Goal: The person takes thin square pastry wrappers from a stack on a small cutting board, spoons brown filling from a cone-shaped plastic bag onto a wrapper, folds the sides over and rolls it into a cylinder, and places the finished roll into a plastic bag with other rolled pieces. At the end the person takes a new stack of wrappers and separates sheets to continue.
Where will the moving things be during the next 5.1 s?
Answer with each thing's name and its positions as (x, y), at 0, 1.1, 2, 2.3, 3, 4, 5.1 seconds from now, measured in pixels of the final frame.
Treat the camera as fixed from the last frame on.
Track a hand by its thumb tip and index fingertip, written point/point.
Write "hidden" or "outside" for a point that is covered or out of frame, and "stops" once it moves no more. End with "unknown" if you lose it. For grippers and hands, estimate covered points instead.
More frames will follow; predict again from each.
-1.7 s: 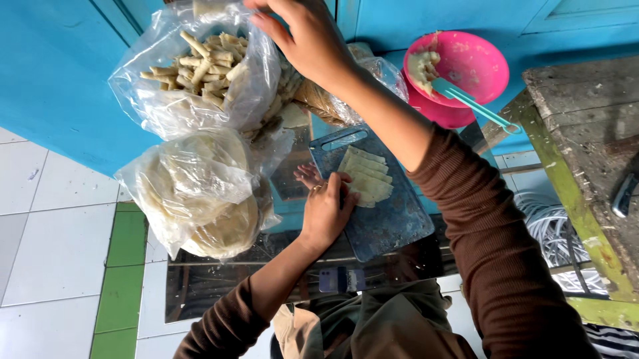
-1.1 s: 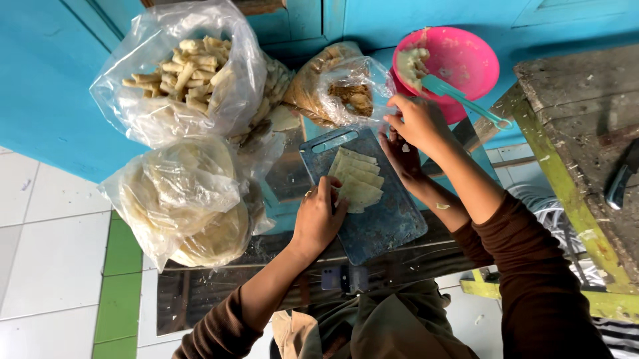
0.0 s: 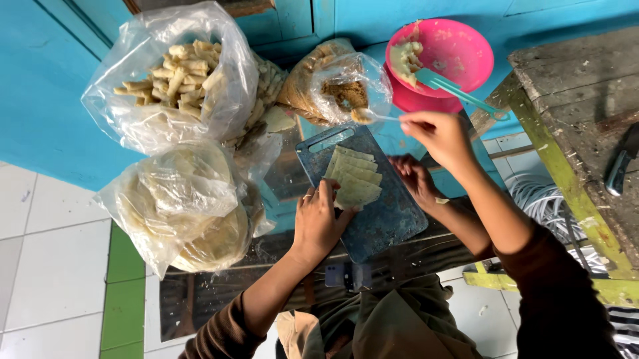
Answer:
small clear plastic spoon: (379, 118) (374, 95) (369, 112) stops
left hand: (355, 209)/(336, 187) (353, 208)/(338, 184) (345, 214)/(346, 208) (344, 200)/(341, 199) (345, 202)/(340, 199) (346, 200)/(336, 196) (340, 193)/(332, 187)
right hand: (404, 129)/(402, 120) (394, 108)/(396, 95) (359, 190)/(361, 185) (355, 208)/(358, 196) (354, 203)/(357, 195) (356, 197)/(361, 190) (366, 201)/(354, 192)

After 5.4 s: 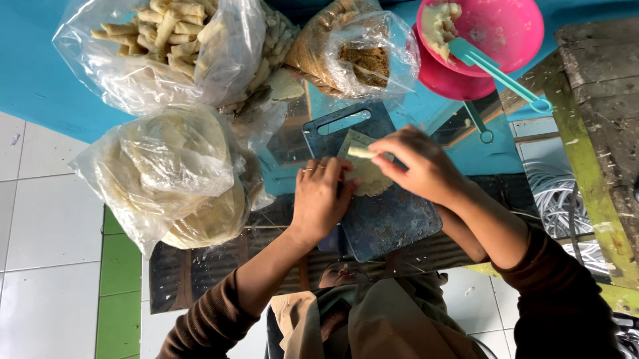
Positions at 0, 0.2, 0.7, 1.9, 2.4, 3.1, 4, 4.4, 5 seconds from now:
small clear plastic spoon: (390, 86) (390, 86) hidden (387, 80) (394, 70) (391, 172) (401, 70) (397, 77) (397, 77)
thin pastry wrapper: (362, 154) (372, 111) hidden hidden hidden hidden hidden hidden hidden
left hand: (356, 182)/(347, 171) (364, 184)/(347, 173) (362, 181)/(351, 178) (357, 181)/(342, 170) (353, 181)/(341, 164) (361, 191)/(343, 166) (354, 187)/(347, 163) (360, 197)/(352, 169) (354, 199)/(347, 173)
right hand: (378, 159)/(379, 149) (382, 111)/(391, 114) (316, 85)/(316, 75) (405, 85)/(405, 82) (417, 77)/(415, 73) (428, 174)/(421, 169) (430, 93)/(432, 82) (390, 166)/(402, 155) (374, 191)/(372, 180)

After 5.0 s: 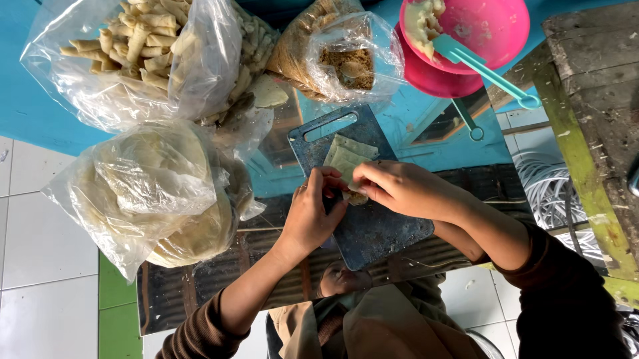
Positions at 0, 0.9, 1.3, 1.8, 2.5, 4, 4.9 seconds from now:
thin pastry wrapper: (355, 190) (351, 191) (346, 184) (345, 185) (347, 188) (344, 176) (347, 179)
left hand: (344, 202)/(336, 177) (340, 200)/(337, 175) (335, 205)/(348, 174) (347, 200)/(338, 173) (346, 199)/(340, 187) (342, 179)/(332, 172) (341, 185)/(333, 178)
right hand: (363, 194)/(361, 183) (366, 197)/(354, 191) (358, 205)/(352, 192) (355, 192)/(352, 181) (356, 196)/(356, 185) (351, 174)/(353, 167) (359, 185)/(354, 177)

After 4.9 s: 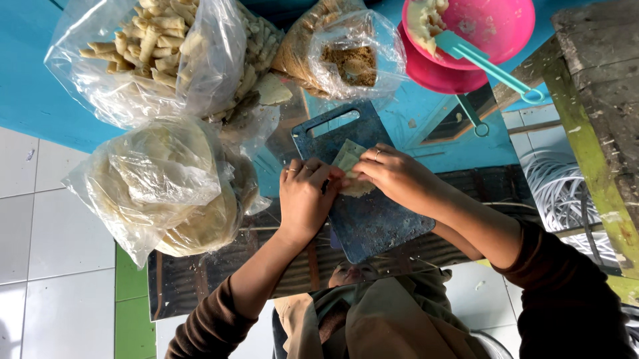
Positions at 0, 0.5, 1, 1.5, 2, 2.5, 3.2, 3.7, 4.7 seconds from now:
small clear plastic spoon: (382, 74) (382, 74) (382, 74) (382, 73) (382, 72) (381, 72) (379, 69) (384, 115) (374, 177)
thin pastry wrapper: (350, 176) (348, 178) (351, 163) (372, 106) hidden hidden hidden hidden hidden
left hand: (345, 181)/(337, 175) (343, 179)/(328, 172) (344, 185)/(329, 174) (357, 179)/(341, 174) (352, 167)/(340, 155) (345, 175)/(334, 162) (344, 178)/(333, 167) (357, 195)/(330, 167) (355, 199)/(326, 175)
right hand: (363, 181)/(358, 173) (371, 181)/(357, 174) (361, 168)/(344, 146) (383, 112)/(387, 97) (301, 54)/(298, 32) (392, 78)/(395, 67) (397, 69)/(395, 63) (422, 110)/(416, 106) (417, 178)/(405, 171)

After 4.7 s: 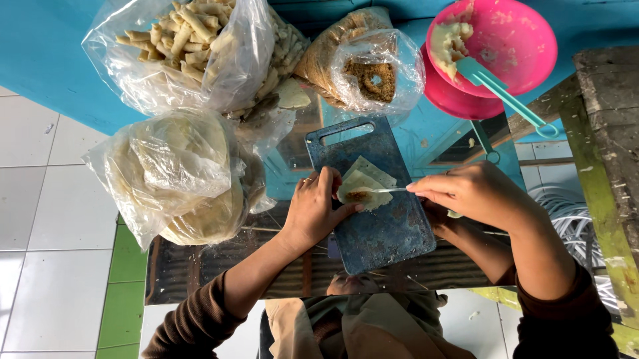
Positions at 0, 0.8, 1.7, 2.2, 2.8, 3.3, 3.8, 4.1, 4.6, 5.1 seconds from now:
small clear plastic spoon: (383, 190) (388, 190) (408, 105) stops
left hand: (361, 209)/(336, 182) (363, 208)/(338, 181) (355, 206)/(337, 184) (342, 207)/(342, 191) (341, 201)/(347, 196) (345, 193)/(346, 188) (353, 190)/(344, 186) stops
right hand: (426, 197)/(414, 188) (438, 197)/(429, 187) (406, 134)/(416, 116) (380, 200)/(390, 190) (367, 199)/(361, 194) (358, 205)/(355, 195) (360, 190)/(366, 178) (368, 192)/(368, 186) stops

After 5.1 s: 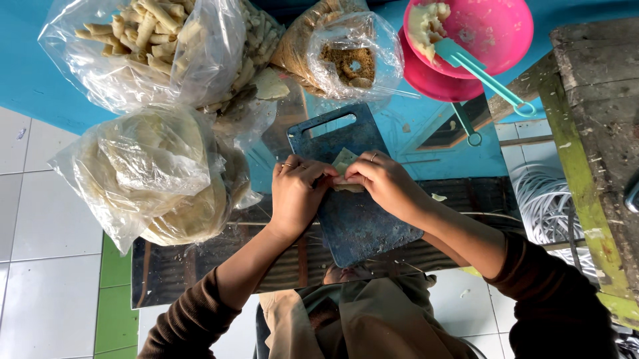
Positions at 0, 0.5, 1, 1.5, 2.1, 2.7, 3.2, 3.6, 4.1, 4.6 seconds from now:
thin pastry wrapper: (345, 181) (346, 185) (349, 187) (352, 194) (352, 197) (345, 182) (342, 183) (347, 173) (351, 165) (365, 143)
thin pastry wrapper: (351, 199) (351, 199) (351, 199) (351, 199) (351, 199) (351, 199) (351, 198) (358, 190) (347, 179) (350, 181)
left hand: (337, 180)/(333, 175) (341, 187)/(333, 181) (341, 189)/(335, 183) (344, 201)/(337, 195) (354, 203)/(340, 180) (347, 191)/(342, 170) (352, 196)/(340, 164) (356, 197)/(335, 165) (348, 189)/(329, 184) (353, 200)/(339, 188)
right hand: (349, 181)/(351, 175) (350, 186)/(356, 180) (355, 186)/(357, 178) (361, 199)/(363, 192) (362, 203)/(361, 191) (357, 188)/(354, 177) (357, 187)/(353, 175) (363, 177)/(356, 166) (364, 169)/(362, 157) (377, 153)/(375, 139)

